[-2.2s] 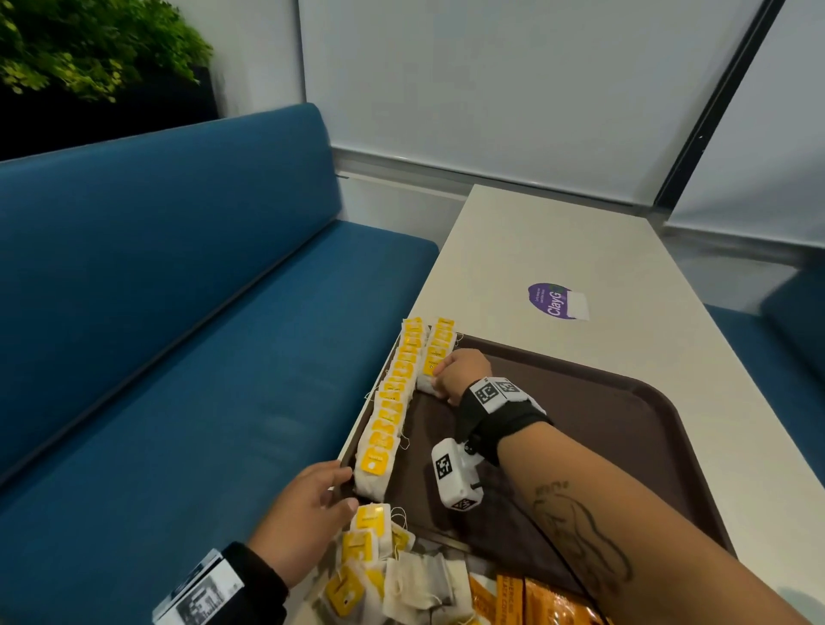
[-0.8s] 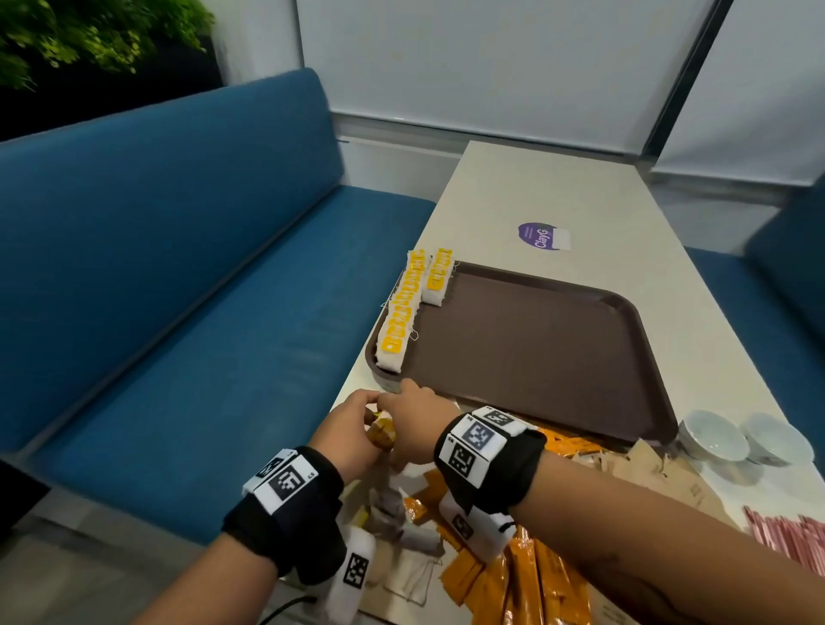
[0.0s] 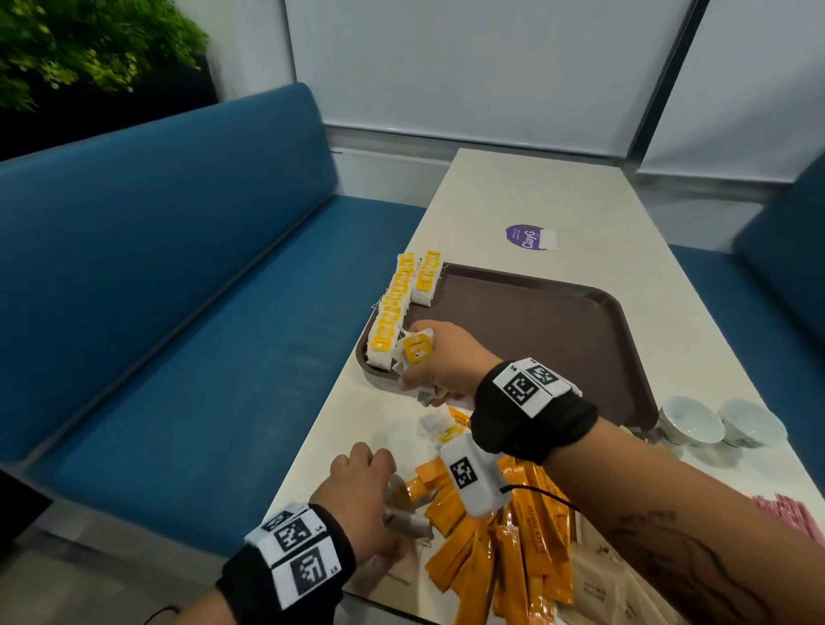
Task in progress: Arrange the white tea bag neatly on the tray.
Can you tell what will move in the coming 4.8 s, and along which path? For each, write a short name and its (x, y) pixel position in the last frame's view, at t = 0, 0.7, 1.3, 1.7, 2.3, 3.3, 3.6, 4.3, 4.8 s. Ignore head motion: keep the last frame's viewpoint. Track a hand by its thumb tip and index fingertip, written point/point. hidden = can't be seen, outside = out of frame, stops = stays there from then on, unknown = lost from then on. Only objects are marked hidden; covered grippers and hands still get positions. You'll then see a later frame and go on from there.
bunch of white tea bags: (415, 356) (445, 335) (424, 348) (407, 364) (400, 376) (374, 363) (375, 371) (383, 381) (393, 376)
white tea bag with yellow tag: hidden hidden hidden hidden (404, 337) (397, 306) (421, 275) (419, 293) (415, 278)
left hand: (403, 532)/(396, 460) (389, 457)/(389, 440) (400, 369)/(420, 365) (381, 327)/(423, 333) (390, 333)/(413, 344) (386, 320)/(391, 340) (372, 336)/(383, 354) (380, 348)/(397, 346) (393, 339)/(410, 345)
right hand: (402, 387)/(405, 359) (428, 355)/(435, 332) (400, 347)/(402, 347) (379, 359)/(391, 339) (379, 333)/(380, 308) (405, 301)/(409, 303) (430, 273)/(433, 275) (422, 285)/(423, 288) (434, 360)/(416, 343)

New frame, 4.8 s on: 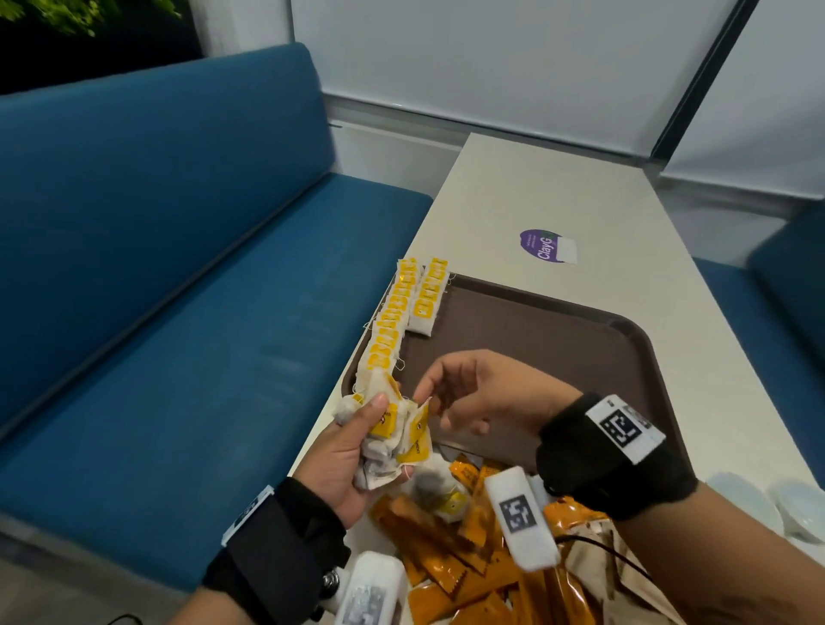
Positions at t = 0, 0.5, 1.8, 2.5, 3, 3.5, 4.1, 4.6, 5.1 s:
bunch of white tea bags: (385, 433) (370, 427) (374, 427) (358, 423) (337, 421) (344, 428) (375, 440) (368, 447) (354, 430)
white tea bag with yellow tag: (418, 425) (423, 387) (419, 324) (419, 324) hidden hidden hidden hidden hidden
white tea bag with yellow tag: hidden (401, 437) (404, 439) (416, 429) (427, 322) (415, 332) (418, 331) (418, 331) hidden
white tea bag with yellow tag: hidden hidden hidden hidden hidden hidden (388, 395) (386, 417) (422, 322)
left hand: (389, 396)/(410, 400) (372, 391)/(396, 388) (375, 397)/(395, 389) (368, 394)/(395, 390) (344, 391)/(363, 388) (352, 400)/(369, 395) (389, 409)/(405, 398) (386, 423)/(394, 414) (372, 413)/(382, 412)
right hand: (440, 424)/(419, 402) (427, 376)/(436, 369) (424, 362)/(428, 351) (421, 422)/(434, 416) (431, 307)/(437, 307) (424, 321)/(424, 315) (389, 391)/(394, 381) (398, 412)/(406, 405) (438, 312)/(443, 315)

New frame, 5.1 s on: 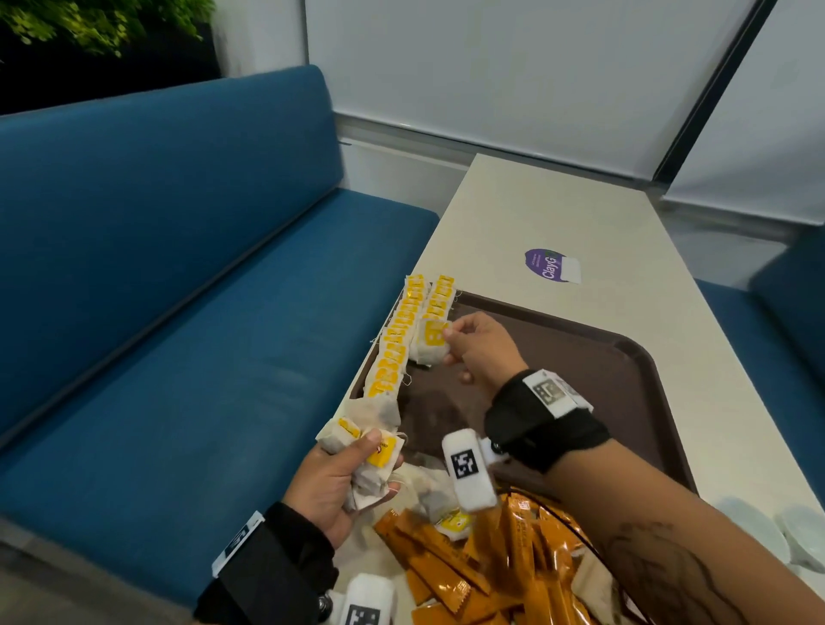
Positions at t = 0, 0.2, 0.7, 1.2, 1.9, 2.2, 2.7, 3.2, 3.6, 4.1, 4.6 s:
bunch of white tea bags: (362, 445) (364, 442) (363, 445) (388, 460) (378, 459) (377, 449) (354, 459) (361, 456) (384, 458) (366, 464) (350, 460)
white tea bag with yellow tag: (431, 339) (426, 347) (422, 352) (426, 356) (426, 356) (426, 356) hidden hidden hidden hidden hidden
white tea bag with yellow tag: hidden hidden hidden (405, 415) (413, 437) (420, 426) (422, 362) (422, 358) (422, 358) hidden hidden
white tea bag with yellow tag: hidden hidden hidden hidden hidden hidden hidden hidden (409, 451) (433, 387) (415, 375)
left hand: (380, 428)/(390, 427) (379, 422)/(389, 422) (381, 428)/(388, 425) (409, 436)/(417, 428) (402, 433)/(411, 440) (402, 423)/(410, 421) (374, 434)/(383, 426) (380, 425)/(390, 418) (397, 412)/(417, 409) (379, 420)/(393, 421) (365, 423)/(377, 420)
right hand: (446, 329)/(452, 333) (438, 342)/(437, 343) (431, 344)/(426, 349) (408, 424)/(412, 409) (423, 435)/(416, 421) (422, 423)/(428, 419) (428, 359)/(433, 357) (423, 344)/(437, 347) (397, 473)/(417, 448) (439, 379)/(449, 380) (403, 357)/(419, 356)

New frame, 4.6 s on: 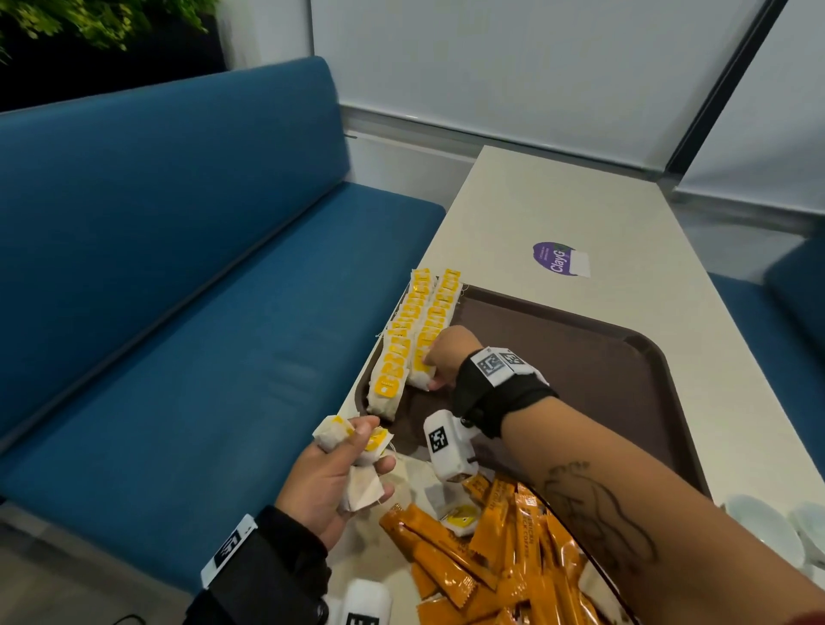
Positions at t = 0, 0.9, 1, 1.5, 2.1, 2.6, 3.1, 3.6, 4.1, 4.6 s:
bunch of white tea bags: (356, 455) (390, 461) (396, 463) (397, 470) (376, 450) (361, 455) (370, 453) (379, 453) (383, 470) (379, 474)
white tea bag with yellow tag: hidden (412, 442) (413, 443) (421, 453) (439, 361) (422, 370) (418, 364) (425, 364) (425, 364) hidden
white tea bag with yellow tag: hidden hidden hidden hidden (395, 433) (380, 437) (390, 435) (404, 436) (429, 447) (435, 382)
left hand: (370, 418)/(383, 415) (364, 394)/(429, 409) (369, 396)/(431, 406) (382, 410)/(424, 398) (368, 402)/(397, 397) (353, 408)/(381, 400) (363, 407)/(391, 399) (388, 410)/(408, 399) (406, 426)/(435, 407) (402, 429)/(410, 441)
right hand: (409, 352)/(425, 350) (407, 407)/(432, 417) (407, 433)/(432, 437) (420, 446)/(433, 438) (450, 344)/(454, 346) (425, 382)/(429, 367) (422, 368)/(432, 362) (405, 426)/(409, 405) (435, 457)/(435, 443) (433, 361)/(433, 363)

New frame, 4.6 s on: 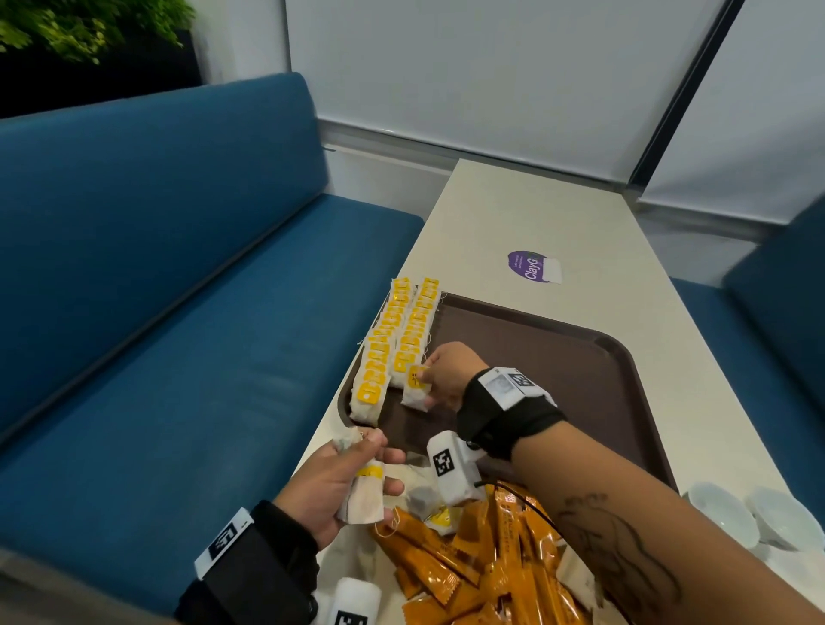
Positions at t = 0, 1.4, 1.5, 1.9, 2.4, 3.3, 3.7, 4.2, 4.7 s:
white tea bag with yellow tag: hidden (408, 431) (411, 435) (406, 444) (399, 423) (397, 388) (397, 385) (403, 389) (403, 389)
white tea bag with yellow tag: hidden hidden hidden hidden hidden hidden hidden (383, 457) (411, 460)
left hand: (385, 432)/(393, 444) (396, 441)/(395, 424) (395, 442)/(393, 425) (397, 449)/(382, 440) (379, 431)/(378, 420) (362, 454)/(369, 425) (365, 461)/(371, 428) (378, 466)/(398, 414) (398, 445)/(410, 432)
right hand: (414, 366)/(414, 369) (403, 458)/(418, 429) (399, 465)/(412, 439) (416, 421)/(403, 423) (402, 418)/(409, 403) (395, 403)/(404, 386) (398, 387)/(405, 371) (384, 455)/(391, 451) (420, 437)/(431, 434)

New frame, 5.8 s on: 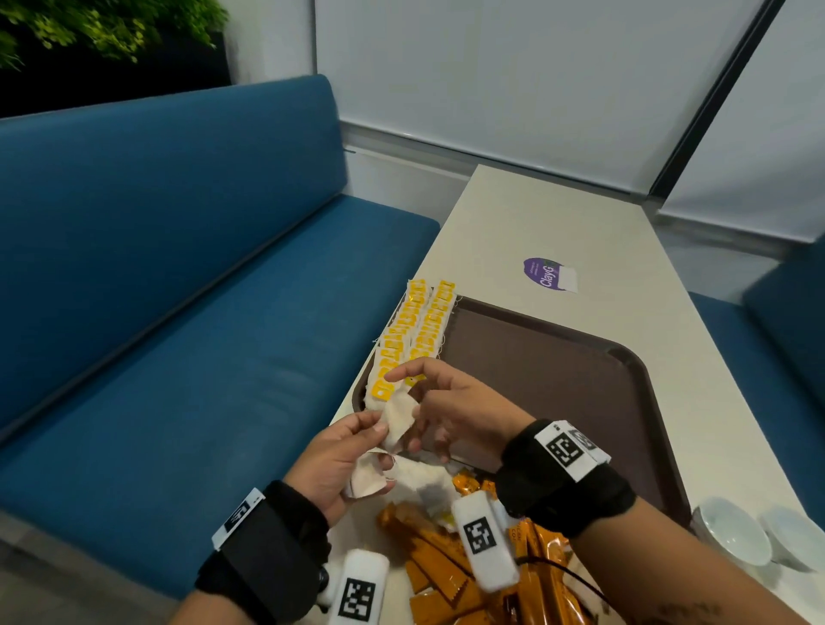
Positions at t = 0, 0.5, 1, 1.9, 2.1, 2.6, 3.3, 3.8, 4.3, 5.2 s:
white tea bag with yellow tag: (397, 417) (416, 393) (410, 395) (416, 396) (416, 396) hidden hidden hidden hidden hidden
white tea bag with yellow tag: (367, 475) (358, 478) (348, 479) (405, 460) (405, 452) (418, 406) (429, 414) stops
white tea bag with yellow tag: (441, 509) (441, 509) (441, 509) (441, 509) (441, 509) (441, 509) (451, 506) (467, 485) (484, 461) (442, 456)
left hand: (391, 424)/(397, 417) (377, 424)/(389, 420) (364, 428)/(377, 420) (394, 413)/(408, 416) (393, 420)/(401, 418) (372, 434)/(379, 430) (444, 498)/(443, 465) (447, 490)/(445, 478) (471, 461)/(461, 456) (429, 410)/(448, 416)
right hand: (413, 417)/(385, 385) (416, 392)/(422, 393) (409, 390)/(413, 382) (405, 443)/(415, 436) (409, 427)/(414, 425) (424, 388)/(422, 388) (457, 425)/(460, 414) (457, 524)/(460, 500) (466, 471)/(475, 438) (449, 430)/(446, 424)

